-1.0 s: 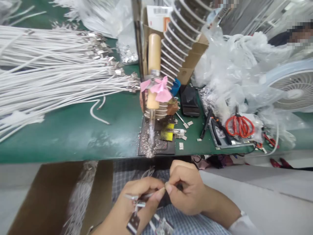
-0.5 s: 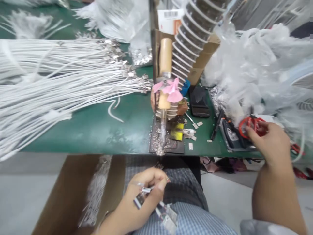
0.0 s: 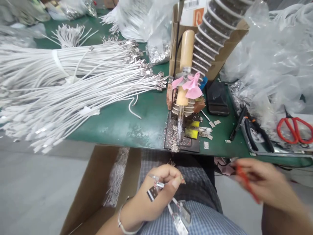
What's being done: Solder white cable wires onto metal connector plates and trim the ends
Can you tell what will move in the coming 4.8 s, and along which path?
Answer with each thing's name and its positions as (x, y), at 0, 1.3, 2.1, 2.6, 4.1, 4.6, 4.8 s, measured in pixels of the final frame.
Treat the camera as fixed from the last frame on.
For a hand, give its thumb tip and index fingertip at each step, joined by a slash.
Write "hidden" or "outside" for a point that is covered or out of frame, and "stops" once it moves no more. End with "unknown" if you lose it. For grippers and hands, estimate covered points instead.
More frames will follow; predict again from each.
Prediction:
bunch of white cables with USB plugs: (166, 197) (151, 194) (156, 196) (157, 199) hidden hidden hidden
red-handled scissors: (246, 181) (183, 194) (193, 191) (195, 192) (299, 113) outside outside
red-handled scissors: (294, 128) (294, 128) (294, 128) (294, 128) (294, 128) (294, 122) (299, 124)
left hand: (179, 179)/(180, 186) (162, 180)/(168, 184) (164, 183)/(172, 187) (166, 186)/(173, 188) unknown
right hand: (235, 171)/(236, 167) (177, 196)/(181, 194) (190, 189)/(190, 187) (193, 191)/(193, 190) (291, 119)/(295, 110) (296, 118)/(297, 118) (288, 128)/(294, 124)

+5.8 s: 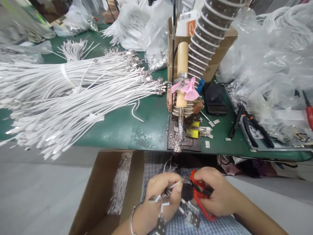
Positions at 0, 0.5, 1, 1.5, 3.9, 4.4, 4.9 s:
red-handled scissors: (200, 192) (197, 192) (198, 193) (196, 190) (293, 122) (292, 116) (292, 116)
left hand: (178, 182)/(181, 185) (177, 183)/(180, 185) (177, 184)/(180, 187) (176, 181)/(180, 185) (177, 180)/(177, 186) (183, 185)/(182, 185) (187, 188)/(184, 192)
right hand: (194, 194)/(197, 187) (191, 189)/(198, 189) (190, 202)/(198, 190) (191, 185)/(197, 188) (284, 133)/(294, 127) (241, 155)/(235, 158) (200, 181)/(192, 184)

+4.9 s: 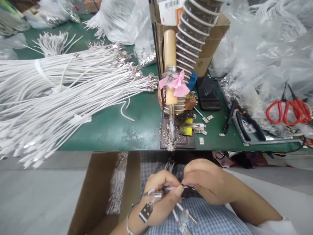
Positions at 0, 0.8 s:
right hand: (193, 182)/(185, 185) (190, 186)/(190, 190)

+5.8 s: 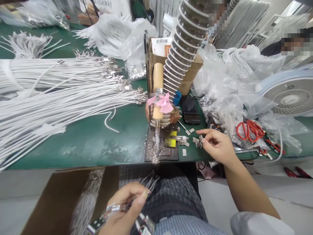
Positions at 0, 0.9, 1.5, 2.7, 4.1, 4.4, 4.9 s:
bunch of white cables with USB plugs: hidden (146, 212) (147, 211) (147, 174) stops
small metal connector plate: (201, 139) (163, 191) (161, 192) (163, 157) stops
right hand: (201, 140)/(205, 145) (167, 190)/(165, 188) (166, 192)/(164, 191) (167, 164)/(167, 165) (165, 164)/(167, 167) (165, 163)/(166, 167) (164, 163)/(165, 165)

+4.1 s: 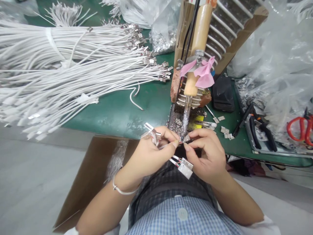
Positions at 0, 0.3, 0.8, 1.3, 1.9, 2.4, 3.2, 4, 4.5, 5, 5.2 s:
bunch of white cables with USB plugs: (168, 151) (168, 152) (169, 152) (168, 153) (168, 162) (168, 156) (169, 153) (169, 154) (170, 162) (171, 174) (171, 174)
small metal connector plate: (186, 138) (186, 139) (186, 139) (186, 139) (184, 149) (184, 143) (186, 140) (185, 142) (184, 150) (185, 162) (185, 162)
left hand: (177, 143)/(175, 147) (177, 143)/(175, 147) (177, 145)/(176, 148) (177, 144)/(175, 147) (177, 154)/(176, 157) (177, 149)/(174, 152) (175, 148)/(176, 149) (174, 150)/(175, 152) (175, 154)/(178, 157) (177, 162)/(179, 166) (177, 161)/(179, 165)
right hand: (189, 146)/(190, 149) (188, 145)/(189, 149) (187, 145)/(188, 147) (186, 146)/(188, 148) (194, 157)/(195, 159) (190, 149)/(192, 151) (190, 147)/(192, 150) (187, 148)/(189, 151) (190, 154)/(193, 156) (189, 160)/(184, 155) (189, 161)/(182, 160)

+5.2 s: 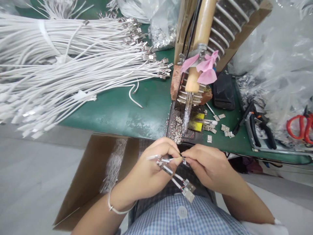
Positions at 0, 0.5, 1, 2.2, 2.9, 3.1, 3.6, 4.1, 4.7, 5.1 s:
bunch of white cables with USB plugs: (172, 172) (170, 171) (170, 161) (170, 157) (173, 176) (180, 188) (176, 186) (170, 185) (169, 184) (168, 182)
small metal connector plate: (185, 161) (186, 155) (184, 144) (186, 140) hidden hidden hidden hidden hidden hidden
left hand: (178, 159)/(179, 163) (178, 157)/(177, 161) (176, 148)/(178, 151) (178, 145)/(179, 148) (184, 163)/(176, 173) (187, 180)/(178, 183) (184, 178)/(179, 182) (181, 174)/(179, 177) (180, 174)/(181, 178) (180, 170)/(179, 175)
right hand: (189, 159)/(183, 158) (196, 152)/(194, 152) (191, 150)/(193, 152) (189, 146)/(191, 148) (199, 171)/(202, 173) (185, 182)/(183, 176) (188, 176)/(190, 177) (192, 168)/(198, 173) (189, 170)/(191, 172) (189, 166)/(191, 170)

